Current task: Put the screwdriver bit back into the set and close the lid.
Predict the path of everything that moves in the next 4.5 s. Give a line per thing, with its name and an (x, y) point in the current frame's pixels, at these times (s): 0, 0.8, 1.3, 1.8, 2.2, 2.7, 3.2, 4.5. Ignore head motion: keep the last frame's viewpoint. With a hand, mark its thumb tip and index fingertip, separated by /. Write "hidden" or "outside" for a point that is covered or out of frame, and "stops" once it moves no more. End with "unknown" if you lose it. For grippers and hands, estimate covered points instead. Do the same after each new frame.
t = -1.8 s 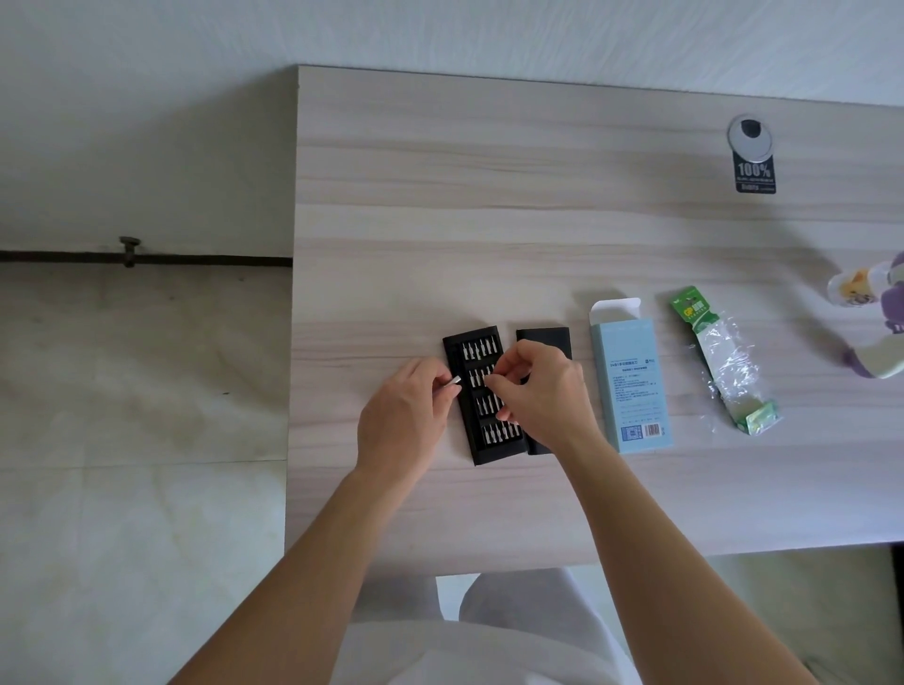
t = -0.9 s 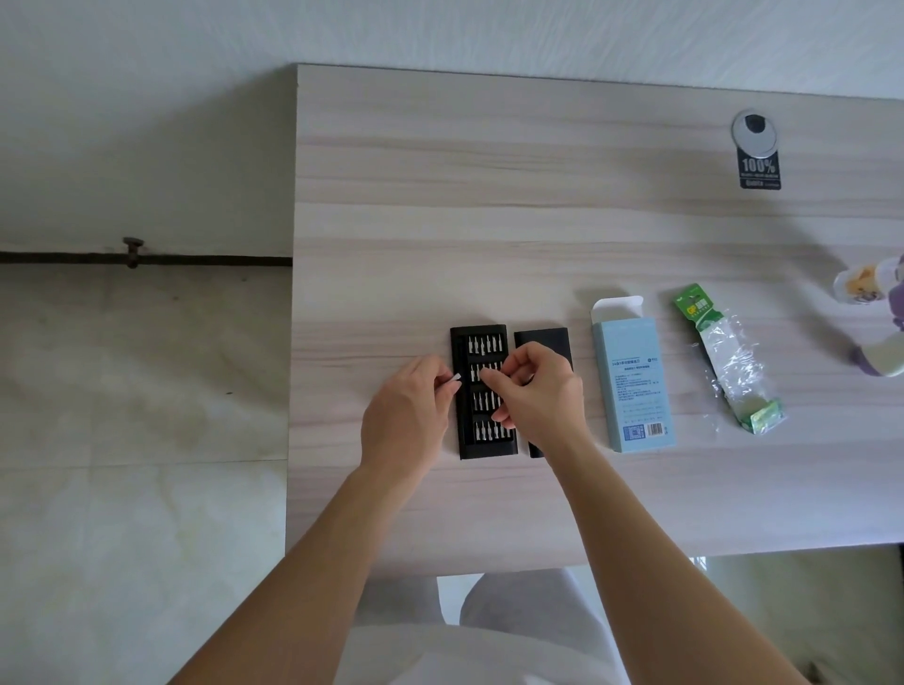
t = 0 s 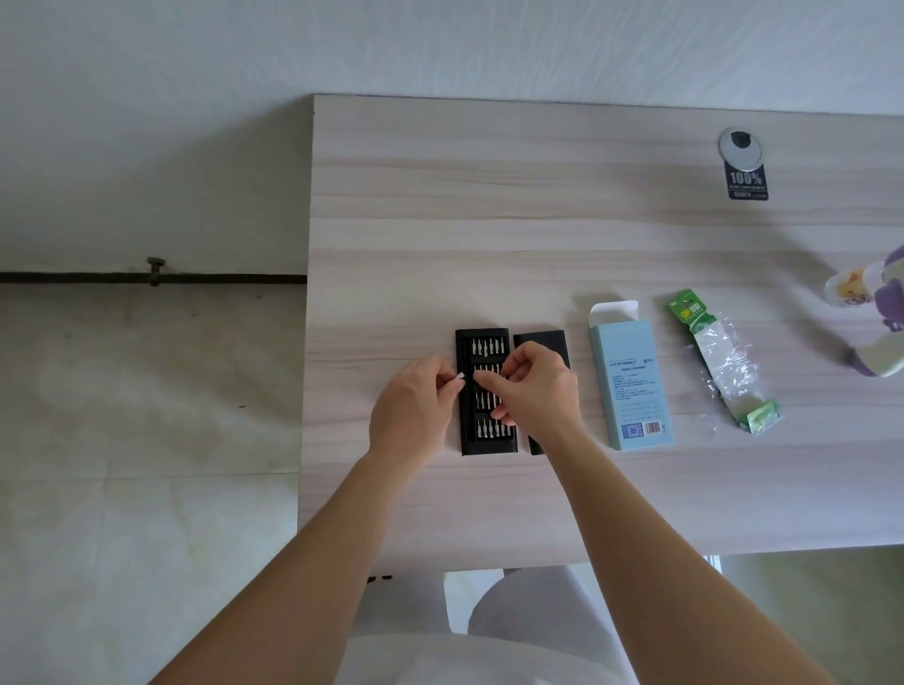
black case lid: (544, 346) (544, 346) (544, 346) (544, 346) (544, 346) (544, 346) (544, 346) (568, 375)
silver screwdriver handle: (458, 379) (507, 428) (478, 384) (463, 377) (459, 377) (465, 397) (460, 393) (460, 369)
left hand: (456, 378)/(450, 383) (485, 389)/(494, 391) (442, 367)/(449, 373) (425, 415)/(444, 364) (425, 411)/(453, 369) (428, 408)/(451, 367) (422, 438)/(453, 397) (507, 394)/(457, 379)
right hand: (479, 373)/(506, 379) (499, 410)/(501, 416) (482, 397)/(482, 399) (470, 393)/(477, 403) (464, 387)/(473, 397) (502, 380)/(508, 380) (489, 400)/(501, 386) (537, 405)/(581, 384)

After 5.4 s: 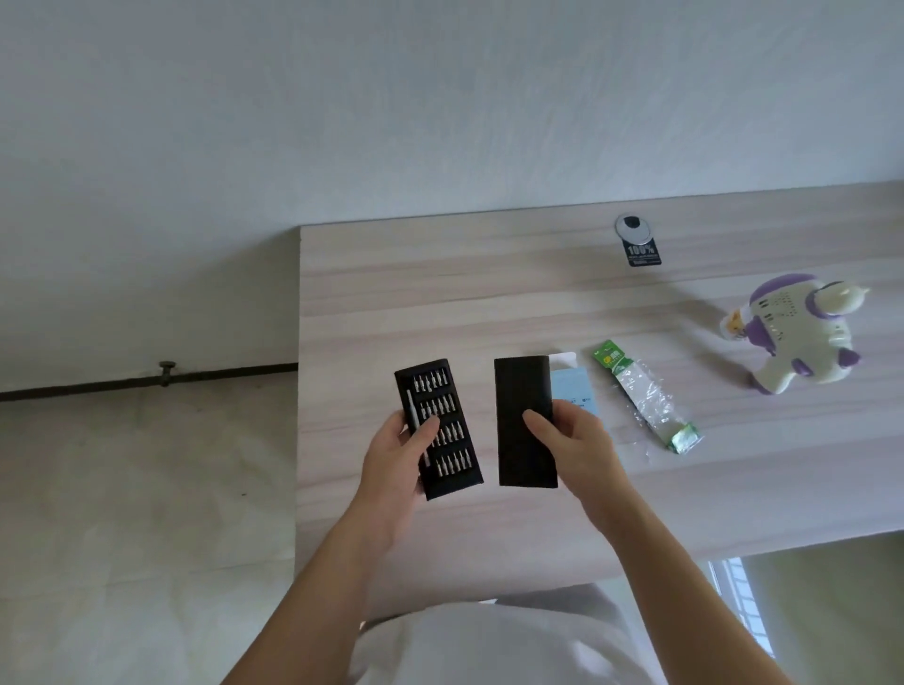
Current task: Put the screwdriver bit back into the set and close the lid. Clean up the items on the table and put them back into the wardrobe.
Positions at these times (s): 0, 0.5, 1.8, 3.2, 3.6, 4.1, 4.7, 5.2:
black screwdriver bit tray: (439, 428) (519, 350) (657, 357) hidden hidden hidden hidden hidden
black case lid: (525, 422) (656, 480) (878, 549) (714, 421) (675, 455) (637, 463) (660, 398) (647, 393)
silver screwdriver handle: (417, 425) (510, 363) hidden hidden hidden hidden hidden hidden
left hand: (436, 424)/(441, 413) (519, 376)/(545, 364) (721, 455)/(661, 410) (609, 418)/(584, 390) (566, 416)/(554, 392) (566, 435)/(558, 416) (600, 405)/(577, 399) (599, 408)/(567, 401)
right hand: (526, 416)/(521, 420) (582, 419)/(590, 376) (694, 439)/(678, 442) (627, 401)/(622, 421) (598, 425)/(582, 409) (582, 450)/(575, 446) (704, 408)/(706, 409) (666, 419)/(696, 400)

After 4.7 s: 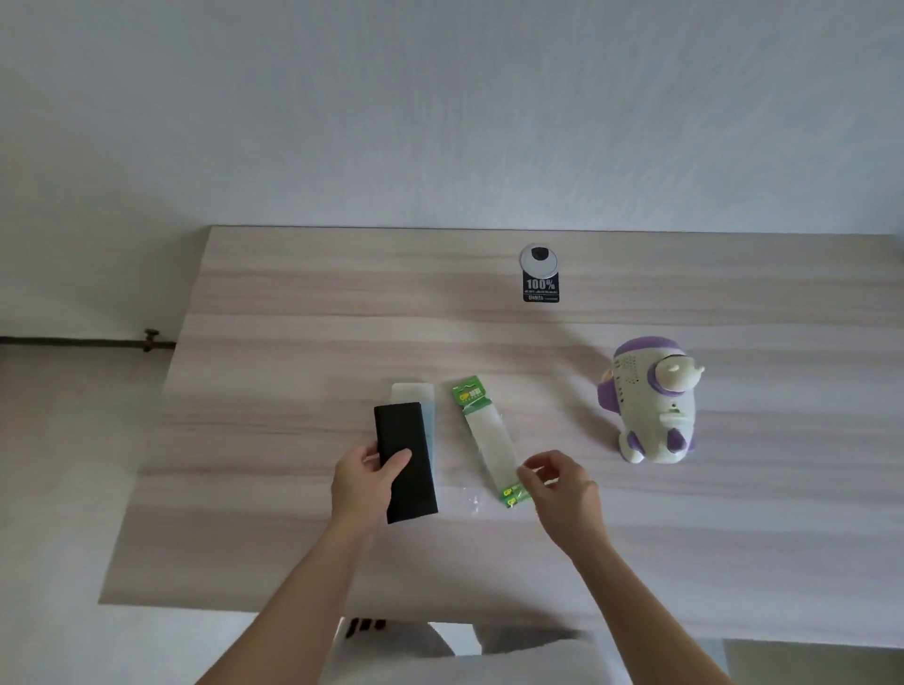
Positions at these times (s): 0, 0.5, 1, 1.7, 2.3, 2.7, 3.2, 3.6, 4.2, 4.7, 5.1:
black case lid: (405, 462) (413, 457) (417, 460) (424, 465) (411, 451) (414, 419) (396, 407) (354, 499) outside outside outside
light blue cardboard box: (425, 424) (425, 424) (442, 454) (449, 460) (446, 448) (417, 331) (437, 389) (399, 447) outside outside outside
green and clear battery packaging: (492, 441) (492, 437) (500, 436) (480, 427) (475, 417) (466, 383) (459, 383) (433, 427) outside outside outside
left hand: (408, 455)/(392, 445) (417, 456)/(395, 445) (431, 462)/(408, 456) (426, 465)/(411, 456) (409, 452)/(408, 436) (411, 416)/(415, 398) (388, 398)/(386, 382) (350, 493)/(337, 468) outside outside outside
right hand: (521, 473)/(526, 474) (492, 477)/(531, 461) (493, 465)/(504, 461) (464, 455)/(459, 454) (462, 444)/(457, 449) (451, 411)/(445, 410) (460, 398)/(449, 408) (442, 450)/(452, 486) outside outside outside

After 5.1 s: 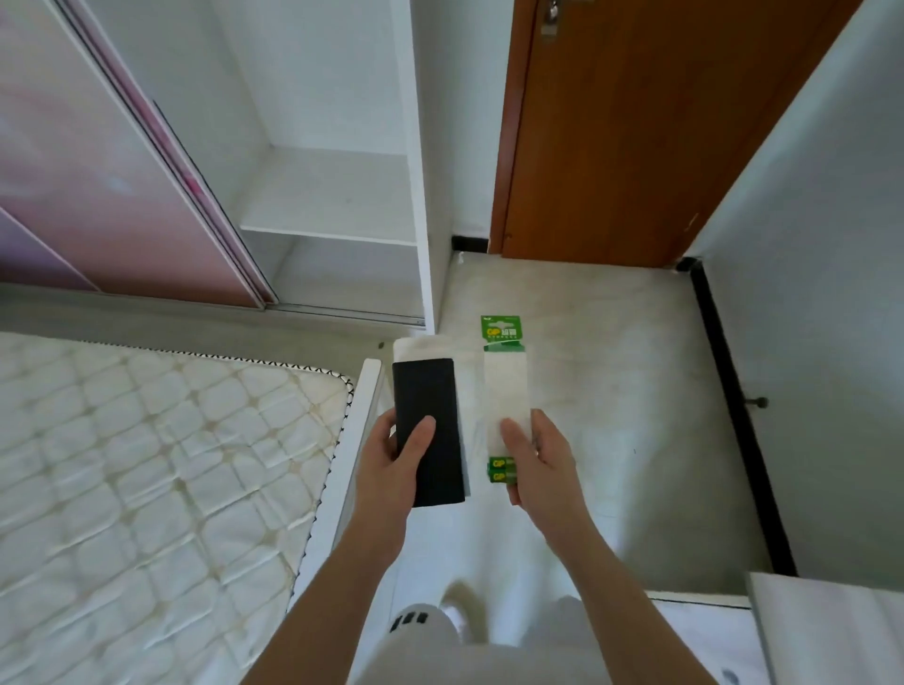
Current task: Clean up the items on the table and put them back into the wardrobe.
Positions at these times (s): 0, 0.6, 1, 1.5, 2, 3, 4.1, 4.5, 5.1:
black case lid: (429, 431) (381, 272) (379, 191) (339, 170) (259, 131) (246, 99) (302, 171) (328, 206) (333, 203)
light blue cardboard box: (427, 350) (364, 224) (354, 155) (312, 141) (231, 109) (230, 78) (308, 156) (334, 192) (346, 208)
green and clear battery packaging: (506, 398) (435, 237) (417, 170) (375, 149) (287, 108) (276, 80) (350, 165) (360, 205) (358, 204)
left hand: (431, 422)/(424, 407) (380, 263)/(378, 263) (378, 180)/(372, 186) (336, 161)/(331, 168) (256, 125)/(253, 131) (244, 90)/(242, 99) (303, 168)/(301, 171) (330, 202)/(324, 206) (336, 195)/(334, 205)
right hand: (506, 422)/(522, 451) (438, 252)/(444, 262) (421, 180)/(425, 192) (381, 157)/(385, 165) (293, 114)/(310, 122) (282, 89)/(288, 90) (346, 175)/(347, 177) (357, 211)/(358, 215) (356, 210)/(361, 212)

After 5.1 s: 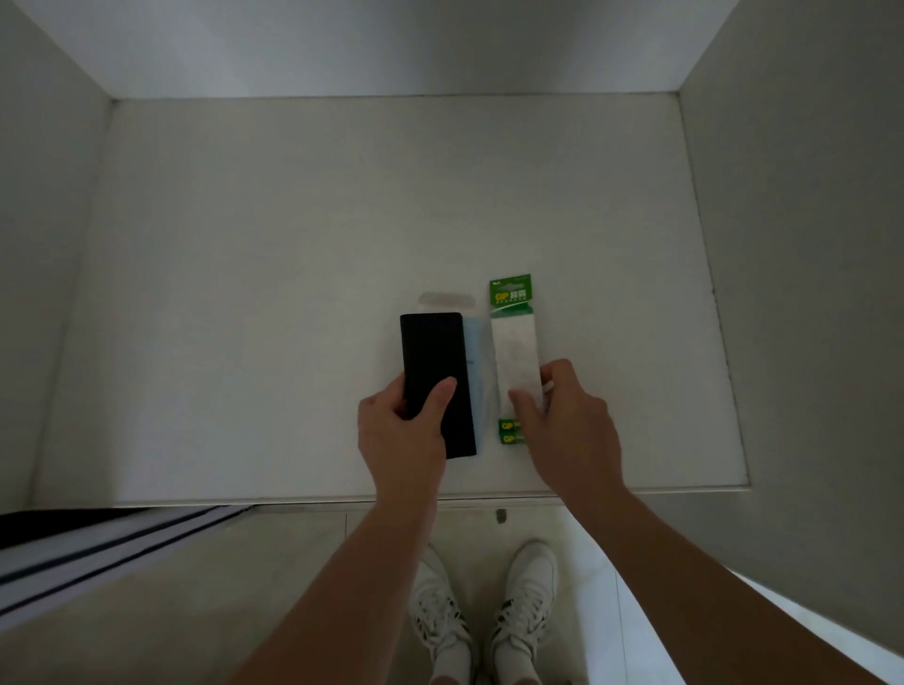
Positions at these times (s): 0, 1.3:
black case lid: (438, 384) (371, 370)
light blue cardboard box: (473, 376) (452, 381)
left hand: (453, 373)/(430, 367) (368, 369)/(333, 361)

